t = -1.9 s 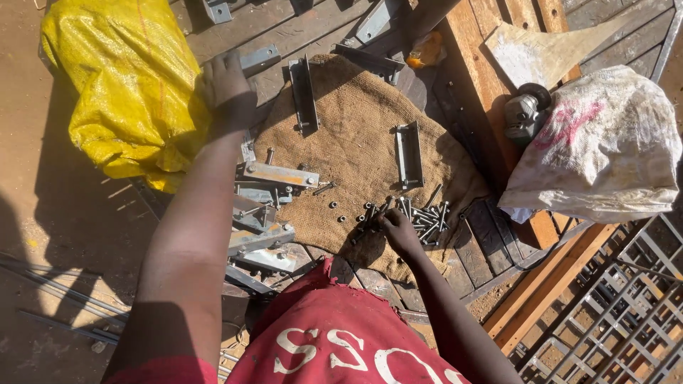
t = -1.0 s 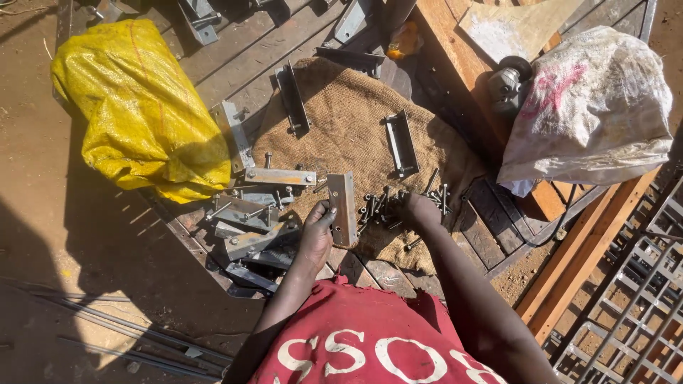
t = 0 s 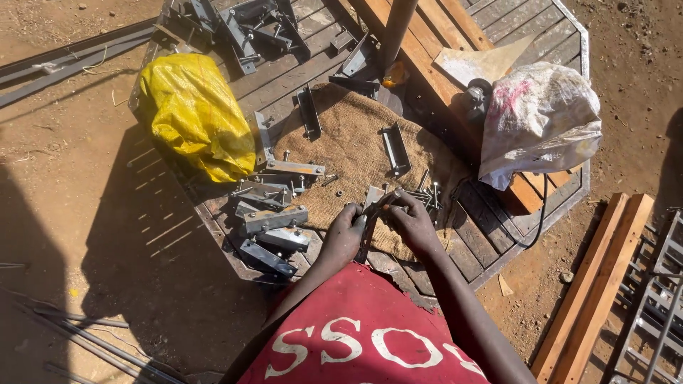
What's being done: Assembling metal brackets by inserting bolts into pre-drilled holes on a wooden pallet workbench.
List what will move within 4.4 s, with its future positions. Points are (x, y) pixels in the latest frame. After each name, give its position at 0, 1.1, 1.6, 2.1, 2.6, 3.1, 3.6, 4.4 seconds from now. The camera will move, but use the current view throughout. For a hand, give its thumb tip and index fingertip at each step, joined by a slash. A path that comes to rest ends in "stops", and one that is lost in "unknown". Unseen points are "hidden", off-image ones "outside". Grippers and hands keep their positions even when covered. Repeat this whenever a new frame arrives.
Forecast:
grey steel angle bracket: (368, 221) (363, 262) (349, 232) (348, 232) (348, 232) (348, 233) (352, 232) (346, 221)
long steel bolt: (382, 199) (350, 238) (338, 220) (342, 223) (338, 222) (342, 225) (347, 225) (333, 214)
long steel bolt: hidden hidden (380, 257) (377, 263) (382, 261) (371, 271) (373, 262) (378, 248)
left hand: (364, 223)/(370, 222) (357, 254)/(365, 247) (341, 232)/(341, 232) (346, 234)/(344, 236) (342, 233)/(341, 234) (343, 237)/(342, 238) (349, 240)/(347, 240) (341, 224)/(337, 225)
right hand: (382, 206)/(379, 208) (338, 245)/(338, 243) (384, 259)/(371, 254) (379, 271)/(370, 262) (383, 267)/(372, 258) (383, 277)/(370, 269) (381, 276)/(375, 267) (391, 258)/(391, 247)

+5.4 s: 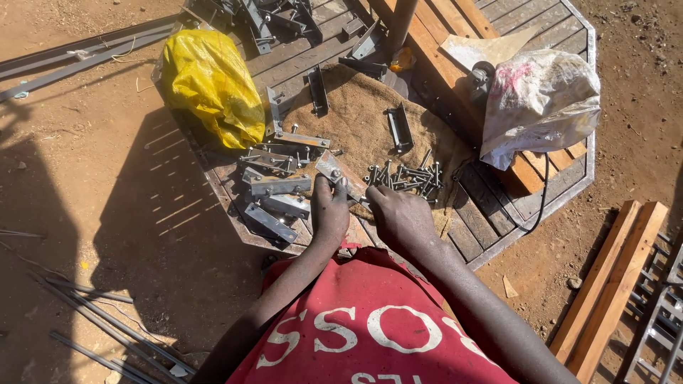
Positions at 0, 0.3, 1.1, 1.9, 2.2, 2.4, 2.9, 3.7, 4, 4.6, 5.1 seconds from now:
grey steel angle bracket: (343, 179) (344, 184) (350, 166) (340, 174) (339, 174) (347, 177) (343, 188) (353, 201) (356, 206) (363, 141) (370, 146)
long steel bolt: (335, 174) (339, 178) hidden hidden (331, 169) (342, 174) (334, 170) (374, 182) (378, 186) (388, 124) (395, 120)
long steel bolt: (362, 201) (360, 201) (368, 182) (364, 192) (362, 196) (358, 201) (347, 212) hidden hidden hidden hidden
left hand: (340, 180)/(337, 183) (337, 182)/(335, 185) (342, 176)/(340, 171) (342, 178)/(339, 176) (333, 177)/(331, 182) (346, 180)/(346, 185) (337, 175)/(339, 184) (342, 170)/(347, 186) (347, 173)/(351, 187) (357, 104)/(357, 125) (367, 106)/(366, 126)
right hand: (378, 208)/(375, 203) (369, 209)/(372, 205) (373, 191)/(376, 187) (353, 190)/(364, 188) (357, 199)/(366, 197) (350, 203)/(373, 198) (395, 182)/(394, 183) (382, 190)/(384, 179) (379, 194)/(383, 183) (385, 128)/(387, 119) (403, 113)/(394, 140)

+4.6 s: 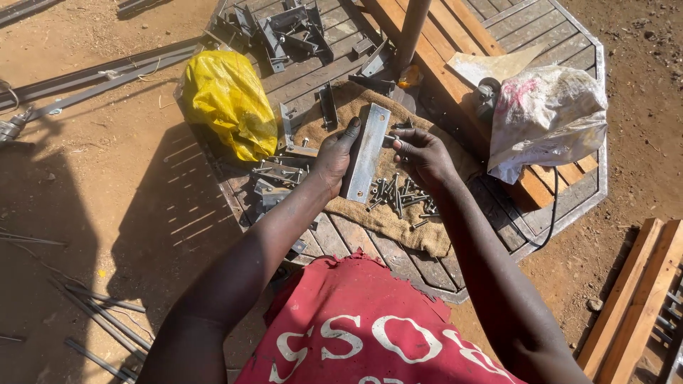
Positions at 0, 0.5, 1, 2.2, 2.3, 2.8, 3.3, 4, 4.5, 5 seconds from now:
grey steel angle bracket: (367, 153) (375, 159) (371, 167) (352, 157) (350, 156) (343, 161) (336, 160) (341, 160) (343, 164) (349, 164)
long steel bolt: (392, 138) (399, 134) (394, 144) (370, 131) (367, 133) (357, 140) (347, 136) (351, 136) (351, 138) (361, 139)
long steel bolt: hidden hidden (393, 194) (380, 177) (380, 173) (375, 177) (373, 171) (372, 175) (373, 177) (380, 180)
left hand: (362, 118)/(361, 138) (370, 120)/(370, 139) (363, 136)/(379, 152) (336, 135)/(357, 148) (336, 141)/(354, 146) (321, 149)/(343, 152) (316, 147)/(338, 148) (320, 145)/(340, 147) (322, 148)/(340, 150) (331, 145)/(349, 151)
right hand: (390, 141)/(391, 132) (406, 127)/(398, 153) (408, 152)/(390, 155) (425, 157)/(418, 153) (403, 180)/(401, 173) (391, 160)/(383, 155) (380, 173)/(381, 165) (379, 180)/(382, 163) (379, 179)/(377, 170) (402, 165)/(389, 173)

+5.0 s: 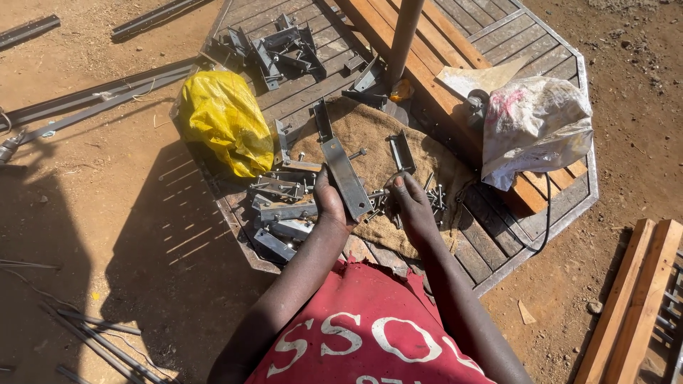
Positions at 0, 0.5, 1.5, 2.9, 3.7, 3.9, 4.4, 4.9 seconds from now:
grey steel angle bracket: (346, 178) (331, 181) (338, 180) (305, 176) stops
grey steel angle bracket: (401, 153) (401, 153) (401, 153) (401, 153) (407, 143) (405, 150) (359, 162) (376, 189)
long steel bolt: (357, 154) (340, 157) (351, 154) hidden hidden hidden hidden hidden
long steel bolt: (378, 194) (362, 192) (368, 193) hidden hidden hidden hidden hidden
left hand: (328, 161)/(346, 166) (310, 174)/(330, 178) (333, 168)/(339, 177) (297, 180)/(296, 184) (357, 166)/(361, 167) (358, 158)/(361, 160) (355, 153)/(360, 164) (383, 190)/(373, 186)
right hand: (399, 178)/(386, 187) (398, 185)/(392, 168) (394, 181)/(391, 158) (402, 220)/(404, 220) (409, 155)/(420, 157) (404, 164)/(406, 170) (393, 187)/(393, 184) (391, 170)/(390, 168)

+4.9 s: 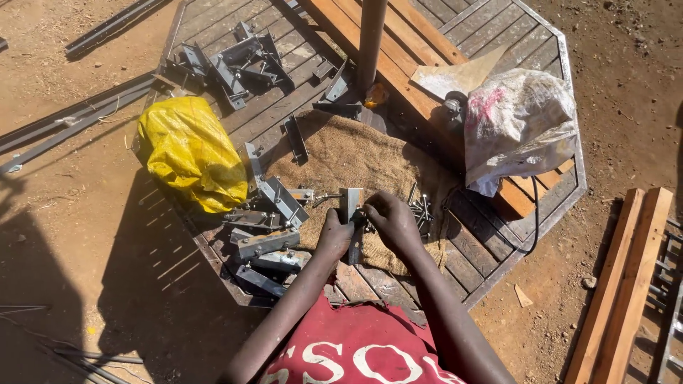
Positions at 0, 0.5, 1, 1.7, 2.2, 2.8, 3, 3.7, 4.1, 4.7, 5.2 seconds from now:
grey steel angle bracket: (352, 224) (367, 247) (344, 248) (335, 243) (314, 241) (298, 217) (300, 201) (310, 203) (321, 218) (333, 241) (344, 246)
long steel bolt: (362, 209) (359, 216) (340, 224) hidden hidden hidden hidden (312, 185) (324, 195) (342, 209) (357, 218)
long steel bolt: hidden hidden (374, 265) (343, 262) (322, 260) (306, 243) (314, 221) (327, 223) (335, 238) (348, 260) (356, 263)
left hand: (359, 222)/(349, 218) (368, 244)/(364, 235) (327, 214)/(344, 221) (342, 218)/(335, 232) (311, 207)/(320, 229) (290, 190)/(295, 208) (297, 175)/(306, 193) (292, 186)/(318, 195) (305, 196)/(328, 205) (321, 211)/(343, 219) (331, 215)/(335, 211)
right hand: (364, 208)/(364, 204) (365, 224)/(374, 213) (379, 270)/(373, 260) (356, 261)/(357, 260) (356, 224)/(357, 221) (356, 209)/(357, 207) (354, 213)/(356, 211) (347, 219)/(346, 214) (386, 198)/(381, 190) (364, 209)/(363, 200) (368, 222)/(372, 218)

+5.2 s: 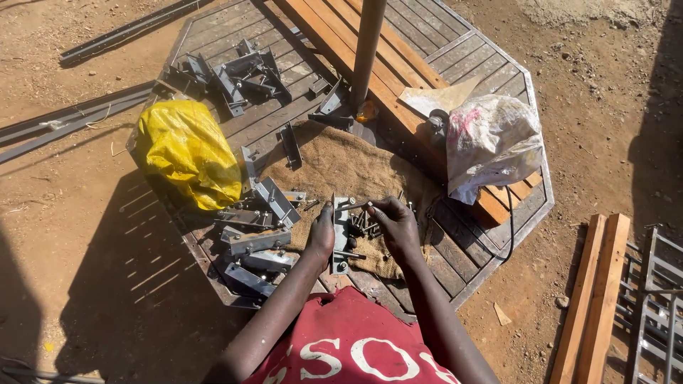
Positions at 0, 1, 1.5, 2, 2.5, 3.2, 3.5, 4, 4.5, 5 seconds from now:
long steel bolt: (354, 206) (357, 214) (345, 204) (349, 206) (351, 209) (350, 216) (353, 216) (352, 217) (351, 217) (353, 223)
left hand: (328, 207)/(330, 207) (337, 206)/(340, 217) (326, 212)/(328, 208) (334, 211)/(342, 212) (329, 206)/(340, 207) (331, 208)/(336, 216) (332, 210)/(339, 217) stops
right hand: (364, 210)/(368, 206) (369, 209)/(371, 214) (384, 207)/(378, 198) (384, 202)/(378, 190) (361, 216)/(366, 190) (367, 205)/(367, 220) (371, 204)/(371, 233) (370, 209)/(368, 227) (370, 208)/(368, 225) (368, 210)/(367, 220)

